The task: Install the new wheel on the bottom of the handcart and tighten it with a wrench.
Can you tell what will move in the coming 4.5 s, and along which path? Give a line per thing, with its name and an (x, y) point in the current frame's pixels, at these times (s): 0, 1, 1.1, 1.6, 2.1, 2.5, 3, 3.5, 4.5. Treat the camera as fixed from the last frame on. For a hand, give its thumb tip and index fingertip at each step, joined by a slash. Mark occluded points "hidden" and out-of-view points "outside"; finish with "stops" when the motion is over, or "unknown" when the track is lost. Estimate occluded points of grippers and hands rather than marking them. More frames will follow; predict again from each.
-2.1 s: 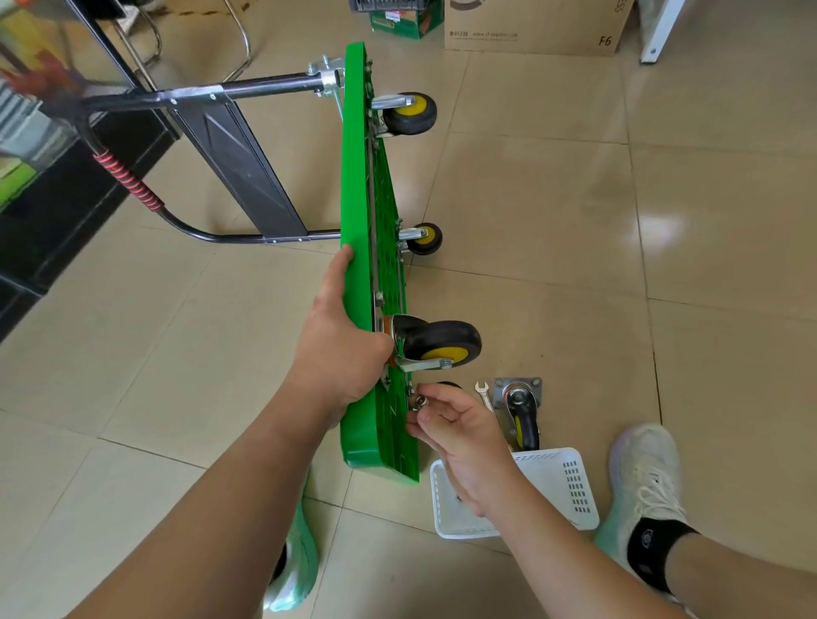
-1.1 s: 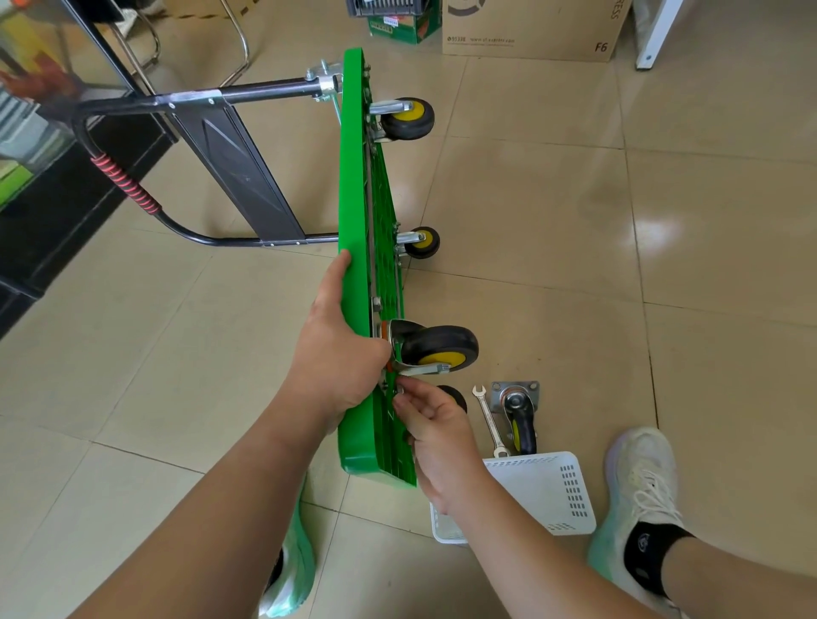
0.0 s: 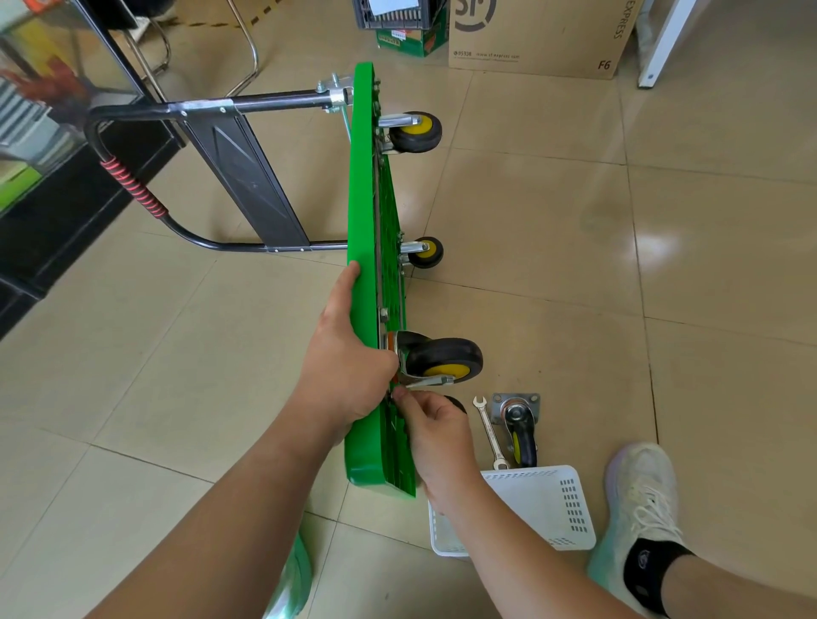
right hand: (394, 388)/(386, 403) (396, 387)/(392, 412) (396, 391)/(391, 399) (403, 405)/(397, 404) (391, 399)/(386, 400) (391, 390)/(387, 406) (391, 395)/(386, 400) (390, 401)/(388, 391) (394, 394)/(389, 391)

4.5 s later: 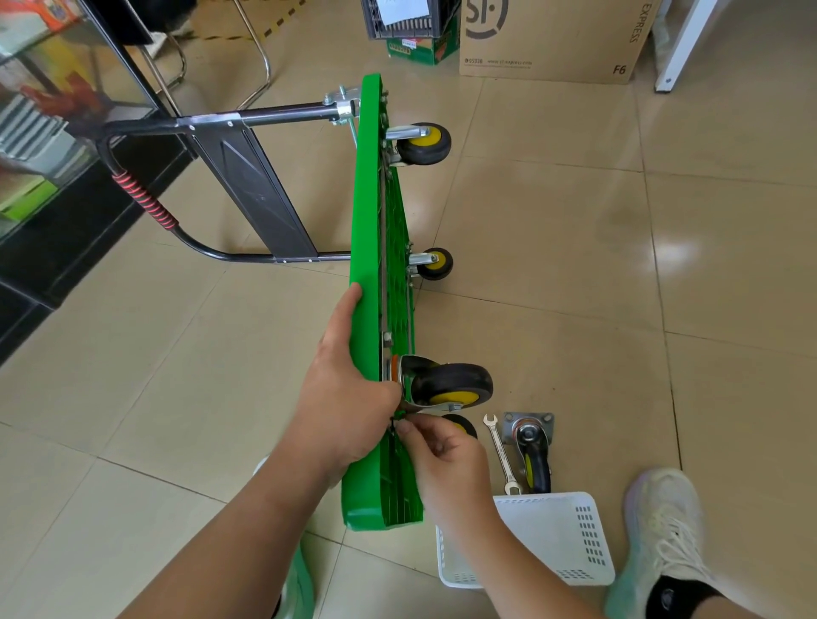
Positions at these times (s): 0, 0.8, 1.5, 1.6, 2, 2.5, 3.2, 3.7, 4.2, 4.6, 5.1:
right hand: (398, 423)/(393, 420) (395, 423)/(389, 424) (396, 425)/(389, 424) (396, 424)/(389, 425) (398, 428)/(390, 413) (391, 425)/(380, 437) (398, 429)/(391, 413) (395, 428)/(385, 423) (442, 462)/(438, 450) (485, 544)/(483, 544) (469, 541)/(468, 543)

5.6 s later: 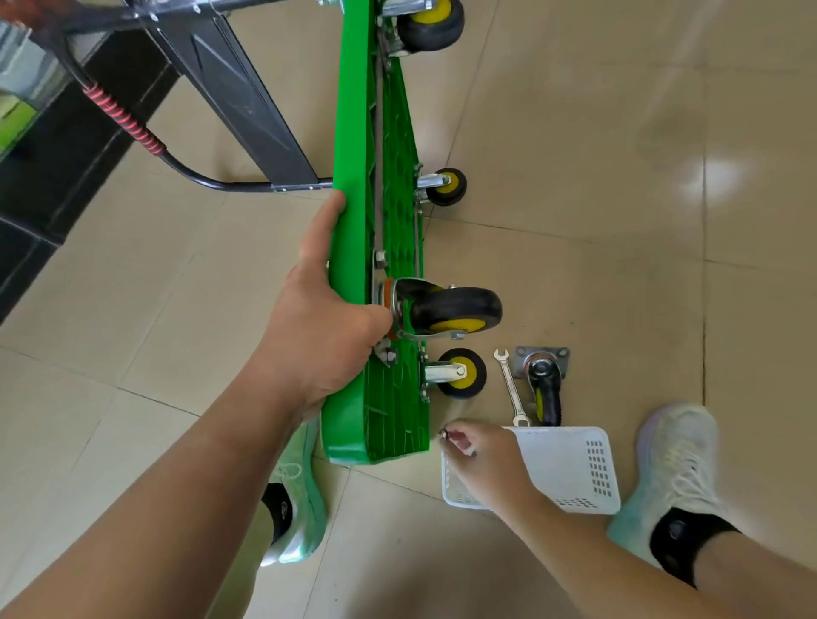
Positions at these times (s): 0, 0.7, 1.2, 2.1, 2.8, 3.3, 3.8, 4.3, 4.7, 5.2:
small silver nut: (444, 435) (370, 333) (374, 333) (371, 335) (357, 322) (357, 328) (358, 334) (360, 323) (352, 329) (346, 326)
left hand: (393, 320)/(344, 198) (386, 268)/(335, 188) (383, 273)/(333, 189) (381, 276)/(332, 190) (377, 278)/(328, 187) (380, 285)/(328, 192) (381, 284)/(328, 189) (379, 272)/(328, 187) (375, 276)/(328, 189) (362, 265)/(322, 191)
right hand: (443, 440)/(444, 441) (382, 345)/(380, 320) (377, 342)/(377, 334) (378, 335)/(376, 344) (378, 341)/(364, 335) (378, 321)/(387, 368) (379, 338)/(373, 342) (382, 334)/(375, 333) (370, 338)/(364, 349) (362, 338)/(361, 346)

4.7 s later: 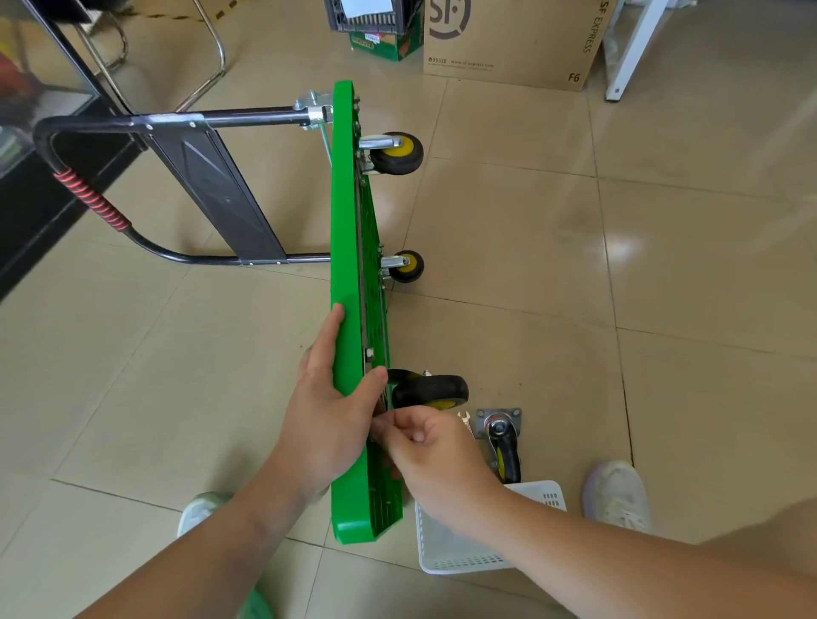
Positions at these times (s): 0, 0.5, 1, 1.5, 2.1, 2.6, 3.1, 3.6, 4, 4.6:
left hand: (375, 370)/(336, 301) (364, 362)/(330, 302) (369, 365)/(334, 303) (352, 360)/(336, 301) (345, 375)/(332, 316) (351, 393)/(338, 331) (349, 393)/(333, 331) (351, 392)/(335, 329) (355, 408)/(346, 339) (346, 407)/(341, 340)
right hand: (372, 423)/(365, 432) (366, 424)/(362, 430) (374, 425)/(377, 430) (372, 415)/(368, 430) (365, 416)/(353, 435) (374, 429)/(365, 413) (372, 422)/(364, 439) (376, 425)/(368, 432) (371, 421)/(354, 437) (373, 423)/(363, 445)

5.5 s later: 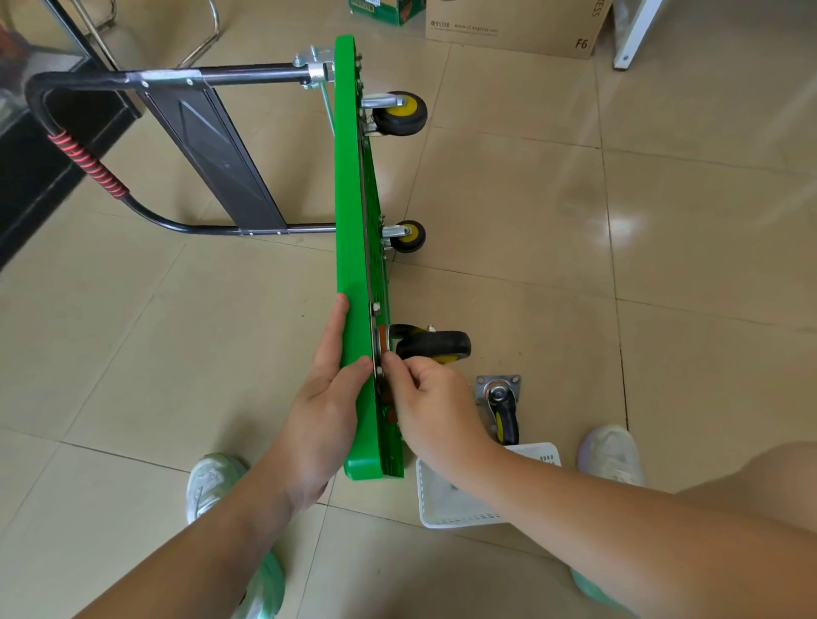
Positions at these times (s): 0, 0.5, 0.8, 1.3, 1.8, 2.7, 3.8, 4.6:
left hand: (374, 358)/(353, 290) (368, 368)/(343, 294) (370, 375)/(344, 301) (359, 373)/(343, 302) (359, 374)/(341, 305) (364, 375)/(341, 303) (369, 380)/(350, 308) (378, 394)/(358, 318)
right hand: (386, 357)/(388, 396) (382, 367)/(380, 375) (380, 377)/(372, 376) (381, 373)/(372, 374) (377, 365)/(373, 384) (382, 375)/(376, 369) (467, 473)/(460, 469) (466, 482)/(458, 485)

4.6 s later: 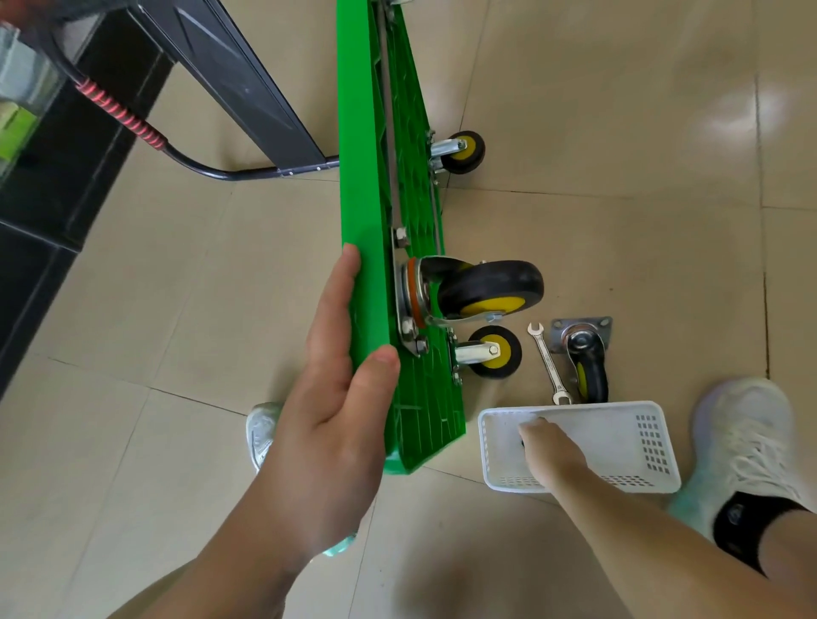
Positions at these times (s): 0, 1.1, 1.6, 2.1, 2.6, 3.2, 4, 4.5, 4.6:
small silver nut: (523, 442) (481, 173) (416, 185) (407, 217) (407, 216) (410, 214) (412, 220) stops
left hand: (388, 359)/(360, 248) (374, 186)/(356, 118) (373, 180)/(351, 86) (376, 181)/(354, 85) (377, 180)/(355, 84) (378, 182)/(356, 80) (380, 184)/(360, 68) (383, 164)/(360, 66) (382, 164)/(356, 66)
right hand: (538, 441)/(529, 444) (479, 273)/(480, 223) (415, 240)/(416, 229) (406, 269)/(410, 260) (399, 247)/(412, 263) (406, 248)/(412, 260) (405, 253)/(415, 266) (402, 252)/(420, 284) (406, 255)/(420, 282)

